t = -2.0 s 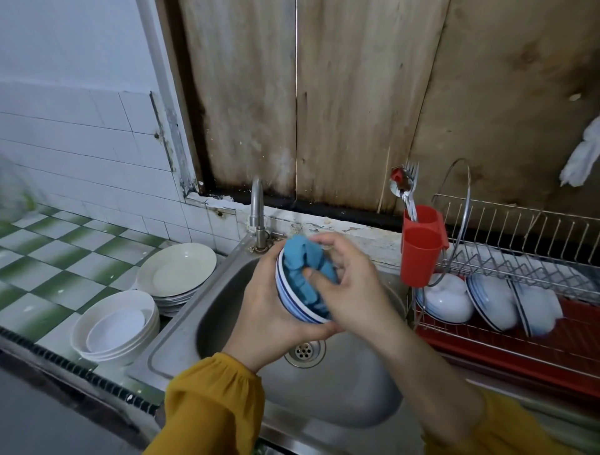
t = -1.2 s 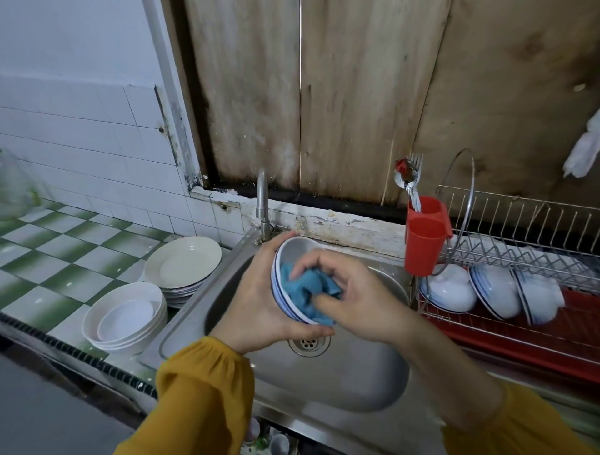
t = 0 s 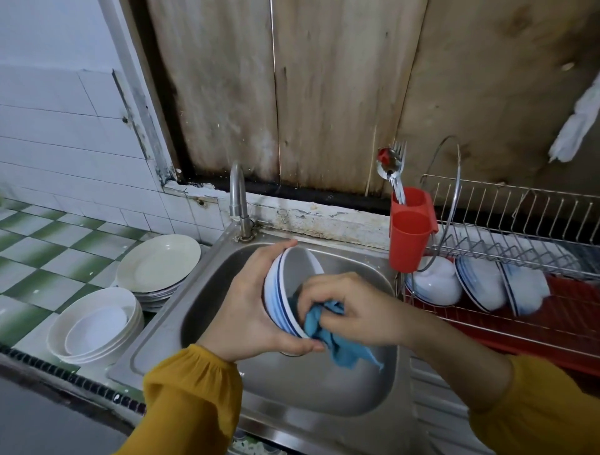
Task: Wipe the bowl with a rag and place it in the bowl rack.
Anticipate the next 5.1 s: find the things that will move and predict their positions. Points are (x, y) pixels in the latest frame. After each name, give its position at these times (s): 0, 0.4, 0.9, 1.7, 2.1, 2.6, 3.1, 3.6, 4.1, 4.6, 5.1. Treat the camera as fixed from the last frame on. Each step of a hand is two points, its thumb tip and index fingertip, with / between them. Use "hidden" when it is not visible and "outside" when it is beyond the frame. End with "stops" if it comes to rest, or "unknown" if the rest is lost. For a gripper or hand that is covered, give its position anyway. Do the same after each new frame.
white bowl with blue stripes: (294, 292) (276, 282) (281, 273) (314, 295) (334, 306) (384, 311) (464, 322) (537, 340) (586, 339) outside (585, 304)
blue rag: (336, 335) (298, 316) (296, 264) (324, 305) (345, 312) (394, 323) (473, 348) outside (568, 380) outside outside
left hand: (317, 336)/(294, 242) (302, 333)/(283, 235) (306, 316)/(283, 236) (339, 330)/(314, 250) (357, 340)/(328, 262) (395, 358)/(373, 263) (460, 371)/(443, 273) (505, 288)/(540, 330) (569, 299)/(566, 334) (549, 350)/(548, 337) (530, 315)/(520, 255)
right hand: (323, 307)/(300, 318) (314, 302)/(298, 316) (312, 271)/(295, 273) (324, 293)/(314, 285) (335, 278)/(328, 282) (364, 293)/(374, 292) (448, 345)/(454, 346) (545, 359)/(581, 306) (528, 383)/(573, 305) (569, 341)/outside (582, 300)/(591, 297)

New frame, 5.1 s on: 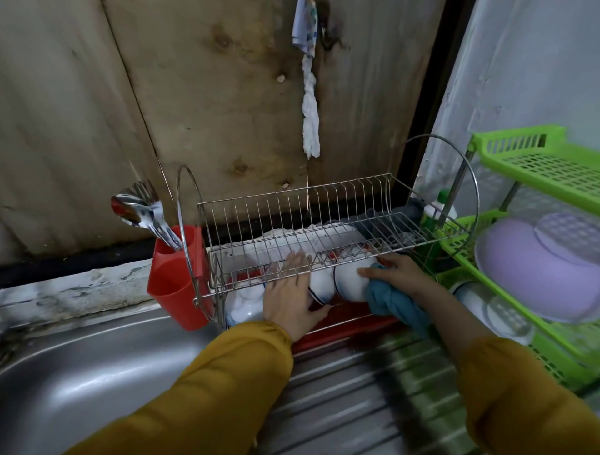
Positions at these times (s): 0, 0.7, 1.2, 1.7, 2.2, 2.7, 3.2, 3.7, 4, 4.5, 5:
white bowl with blue stripes: (356, 277) (353, 261) (356, 271) (352, 270) (351, 273) (324, 297) stops
blue rag: (395, 302) (378, 298) (391, 295) (384, 296) (373, 311) (209, 436) outside outside outside outside outside
left hand: (330, 302)/(307, 251) (326, 302)/(304, 258) (325, 301)/(302, 263) (330, 312)/(306, 269) (320, 315)/(301, 268) (176, 430)/(171, 380) outside outside outside outside outside
right hand: (357, 272)/(366, 262) (364, 254)/(361, 257) (359, 255)/(360, 257) (363, 255)/(363, 260) (357, 263)/(359, 255) (190, 386)/(195, 378) outside outside outside outside outside

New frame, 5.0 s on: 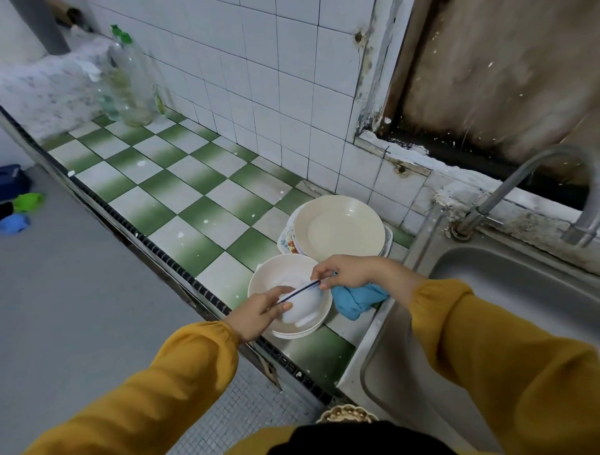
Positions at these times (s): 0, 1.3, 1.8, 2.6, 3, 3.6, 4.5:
white bowl with blue stripes: (302, 301) (461, 325) outside outside outside outside outside
blue rag: (357, 298) (494, 315) outside outside outside outside outside
left hand: (289, 303)/(296, 291) (444, 276)/(454, 259) outside outside outside outside outside
right hand: (320, 287)/(315, 287) (474, 295)/(484, 272) outside outside outside outside outside

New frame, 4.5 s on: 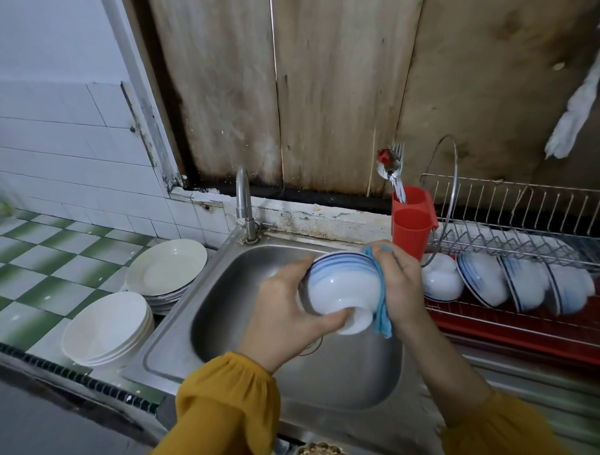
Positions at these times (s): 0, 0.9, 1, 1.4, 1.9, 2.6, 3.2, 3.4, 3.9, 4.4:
white bowl with blue stripes: (343, 289) (330, 288) (323, 297) (313, 288) (313, 270) (330, 273) (319, 272) (320, 264) (312, 272) (305, 280)
blue rag: (381, 293) (373, 288) (364, 284) (341, 259) (315, 259) (328, 261) (328, 288) (322, 258) (320, 285) (310, 259)
left hand: (358, 316)/(333, 252) (341, 309)/(323, 269) (327, 290)/(323, 280) (341, 324)/(307, 263) (350, 313)/(306, 230) (357, 313)/(311, 227) (344, 316)/(307, 227) (348, 307)/(311, 221) (332, 318)/(302, 222) (327, 318)/(300, 236)
right hand: (372, 247)/(357, 254) (366, 252)/(355, 260) (348, 261)/(341, 268) (330, 225)/(321, 221) (310, 263)/(309, 234) (346, 263)/(312, 250) (356, 288)/(325, 303) (335, 272)/(301, 268) (314, 282)/(306, 255) (332, 271)/(301, 270)

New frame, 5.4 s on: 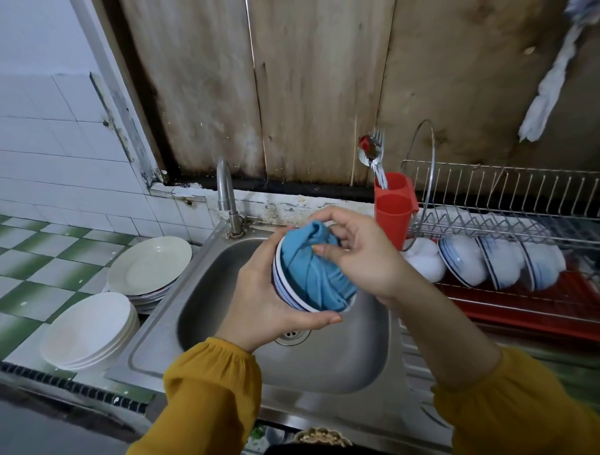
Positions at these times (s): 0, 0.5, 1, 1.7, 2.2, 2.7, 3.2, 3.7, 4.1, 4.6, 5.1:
white bowl with blue stripes: (312, 271) (316, 265) (313, 274) (300, 270) (295, 266) (292, 276) (302, 290) (307, 291) (308, 291) (402, 300) (525, 316)
blue rag: (316, 265) (324, 279) (318, 259) (307, 279) (306, 268) (301, 289) (324, 303) (325, 303) (322, 294) (477, 288) (561, 358)
left hand: (337, 311)/(302, 228) (340, 301)/(307, 216) (334, 308)/(308, 229) (332, 309)/(293, 233) (330, 303)/(289, 231) (325, 312)/(289, 239) (334, 327)/(296, 250) (342, 328)/(297, 249) (330, 315)/(298, 250) (407, 277)/(381, 273) (495, 272)/(533, 313)
right hand: (311, 251)/(303, 232) (335, 269)/(301, 261) (327, 268)/(303, 267) (296, 279)/(296, 279) (297, 260)/(294, 241) (297, 294)/(286, 283) (339, 297)/(315, 308) (331, 305)/(317, 312) (339, 295)/(319, 306) (493, 273)/(488, 252) (501, 354)/(561, 290)

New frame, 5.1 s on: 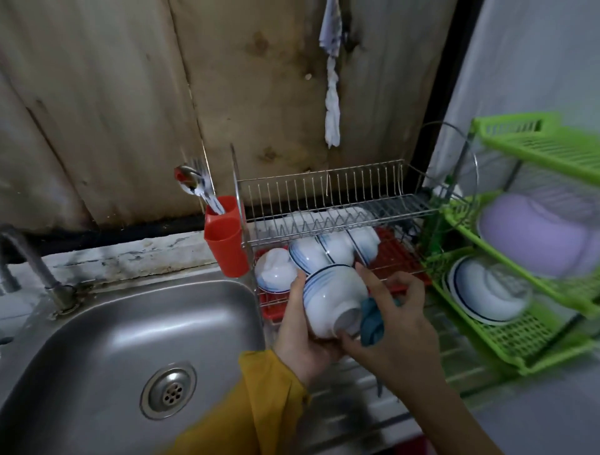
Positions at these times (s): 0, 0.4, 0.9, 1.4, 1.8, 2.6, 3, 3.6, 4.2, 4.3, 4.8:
white bowl with blue stripes: (335, 300) (379, 283) (396, 260) (404, 245) (398, 240) (394, 232) (392, 234) hidden hidden hidden hidden
blue rag: (372, 323) (406, 327) (423, 312) (429, 282) (420, 272) (407, 277) (362, 297) (106, 405) outside outside outside
left hand: (314, 268)/(353, 290) (360, 253)/(396, 285) (377, 246)/(389, 291) (338, 266)/(333, 251) (336, 268)/(306, 236) (332, 268)/(306, 245) (311, 284)/(298, 257) (43, 420)/(43, 390) outside outside outside
right hand: (338, 336)/(358, 267) (365, 327)/(395, 255) (389, 281)/(416, 238) (405, 246)/(418, 237) (400, 237)/(409, 234) (384, 245)/(410, 226) (343, 272)/(351, 249) (72, 396)/(72, 366) outside outside outside

